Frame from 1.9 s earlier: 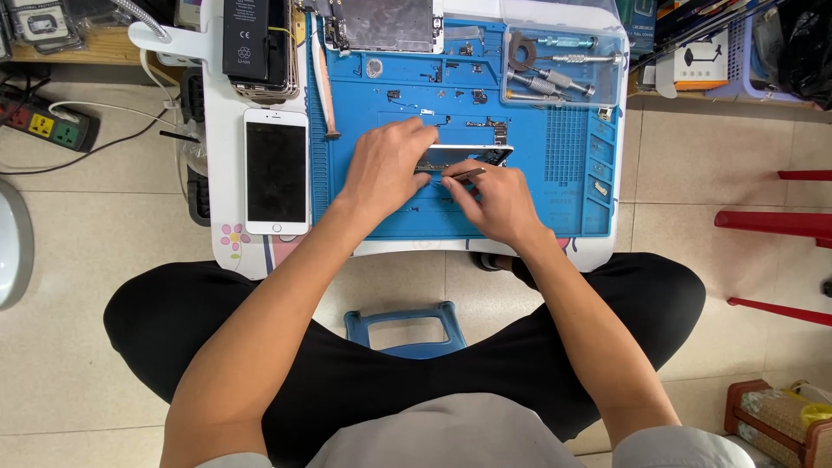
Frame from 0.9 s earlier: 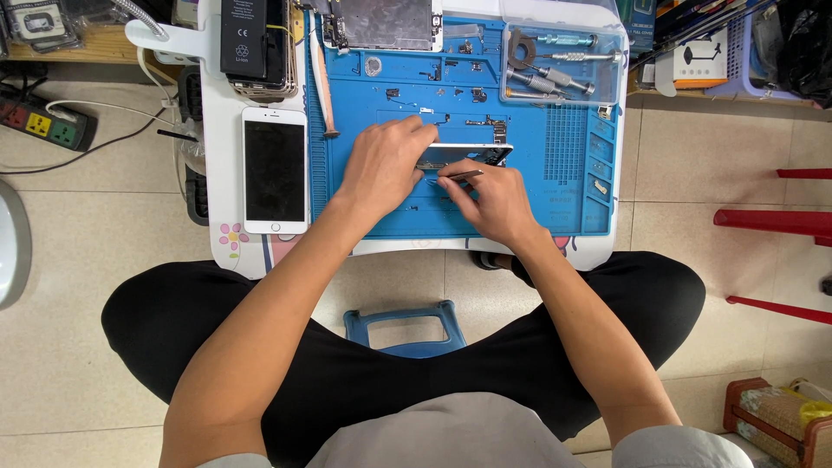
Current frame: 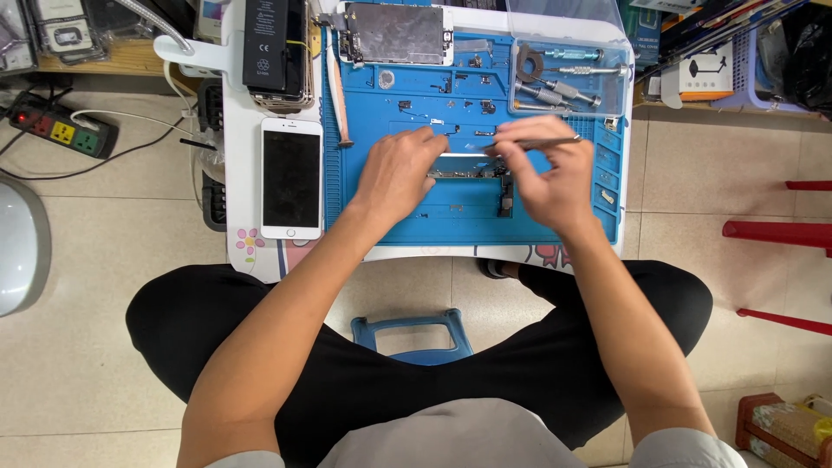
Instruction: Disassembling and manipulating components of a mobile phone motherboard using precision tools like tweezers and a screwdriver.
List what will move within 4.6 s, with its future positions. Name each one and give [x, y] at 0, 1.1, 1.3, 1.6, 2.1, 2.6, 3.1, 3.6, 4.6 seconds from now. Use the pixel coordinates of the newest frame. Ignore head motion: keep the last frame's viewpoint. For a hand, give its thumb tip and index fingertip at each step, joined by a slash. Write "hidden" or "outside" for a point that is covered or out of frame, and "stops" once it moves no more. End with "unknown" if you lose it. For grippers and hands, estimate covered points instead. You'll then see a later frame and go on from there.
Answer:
metal tweezers: [533, 143] [503, 76] [500, 77] [499, 77] [533, 65] [509, 184] [483, 179] stops
right hand: [497, 139]/[493, 145] [480, 77]/[476, 77] [480, 78]/[477, 79] [480, 79]/[477, 74] [509, 64]/[498, 83] [490, 182]/[487, 182] [474, 178]/[470, 177] stops

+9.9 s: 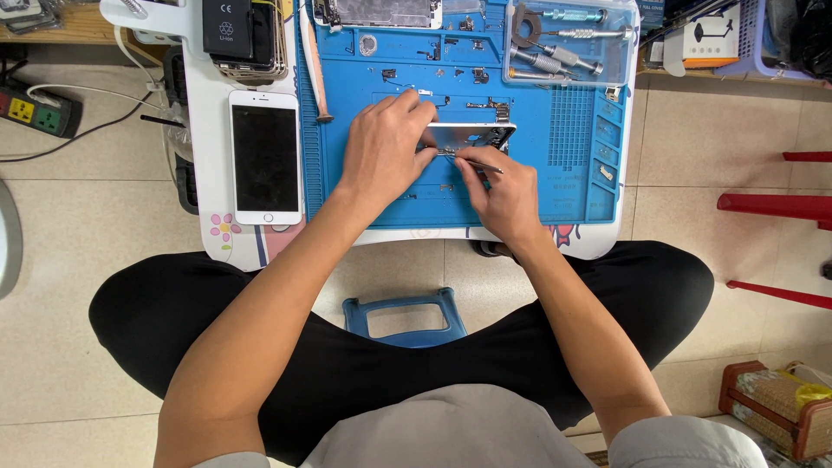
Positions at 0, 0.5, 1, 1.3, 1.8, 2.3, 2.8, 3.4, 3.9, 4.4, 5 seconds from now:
metal tweezers: [473, 161] [475, 161] [477, 160] [493, 161] [582, 152] [573, 164] [569, 155] stops
silver precision screwdriver: [571, 58] [571, 58] [571, 58] [571, 58] [571, 58] [571, 58] [571, 58] [570, 55] [598, 52] [481, 129] [472, 133]
right hand: [461, 158]/[456, 156] [464, 156]/[458, 154] [465, 156]/[459, 154] [472, 154]/[466, 153] [571, 141]/[565, 130] [555, 201]/[558, 157] [574, 159]/[572, 151] [575, 62]/[581, 51] [605, 47]/[608, 44] [461, 128]/[469, 129] [453, 133]/[462, 134]

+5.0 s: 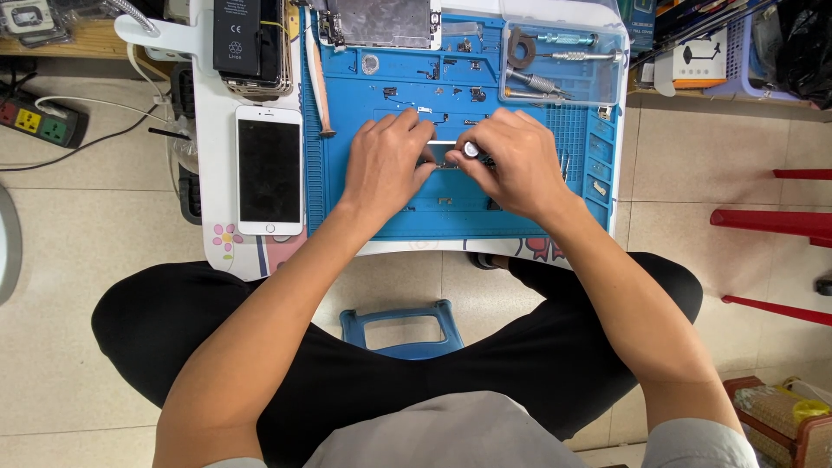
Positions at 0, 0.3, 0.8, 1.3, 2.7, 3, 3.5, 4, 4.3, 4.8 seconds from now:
silver precision screwdriver: [471, 149] [471, 150] [469, 150] [469, 150] [447, 144] [447, 144] [448, 147] stops
right hand: [452, 149]/[461, 150] [452, 149]/[460, 150] [452, 149]/[461, 151] [454, 148]/[461, 151] [451, 147]/[443, 134] [451, 148]/[445, 134] [447, 151]/[447, 136] [451, 146]/[448, 138] [454, 144]/[456, 145] [457, 146]/[457, 144]

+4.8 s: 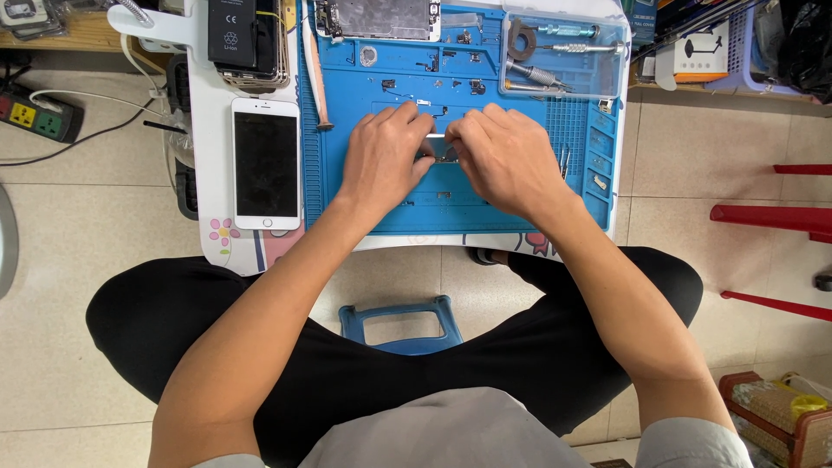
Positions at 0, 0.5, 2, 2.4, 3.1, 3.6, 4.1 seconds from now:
opened phone housing: [441, 148] [452, 148] [457, 148] [459, 150] [455, 148] stops
metal tweezers: [566, 162] [566, 162] [566, 162] [565, 183] [519, 152] [455, 162] [453, 162]
silver precision screwdriver: [454, 142] [475, 134] [569, 72] stops
right hand: [457, 140]/[457, 138] [479, 129]/[474, 131] [592, 72]/[590, 75] [566, 170]/[577, 186] [513, 155]/[499, 146] [466, 167]/[464, 160] [467, 168]/[463, 161]

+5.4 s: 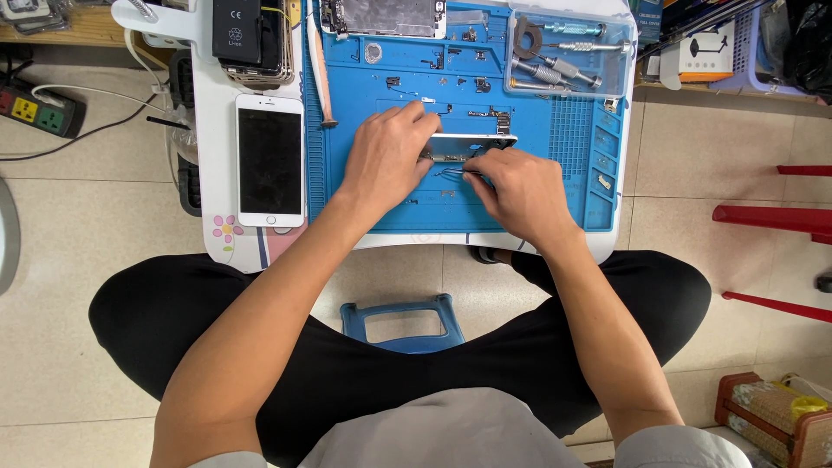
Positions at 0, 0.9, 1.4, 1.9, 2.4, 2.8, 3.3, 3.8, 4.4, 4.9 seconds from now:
metal tweezers: [462, 173] [460, 171] [467, 170] [522, 62] [510, 61] [501, 59] [504, 60] [535, 70] [504, 172] [485, 171]
right hand: [472, 174]/[467, 169] [471, 174]/[465, 167] [480, 169]/[473, 171] [518, 59]/[518, 58] [508, 60]/[506, 52] [506, 59]/[507, 53] [510, 61]/[509, 53] [553, 69]/[535, 69] [480, 169]/[481, 158] [469, 166]/[472, 165]

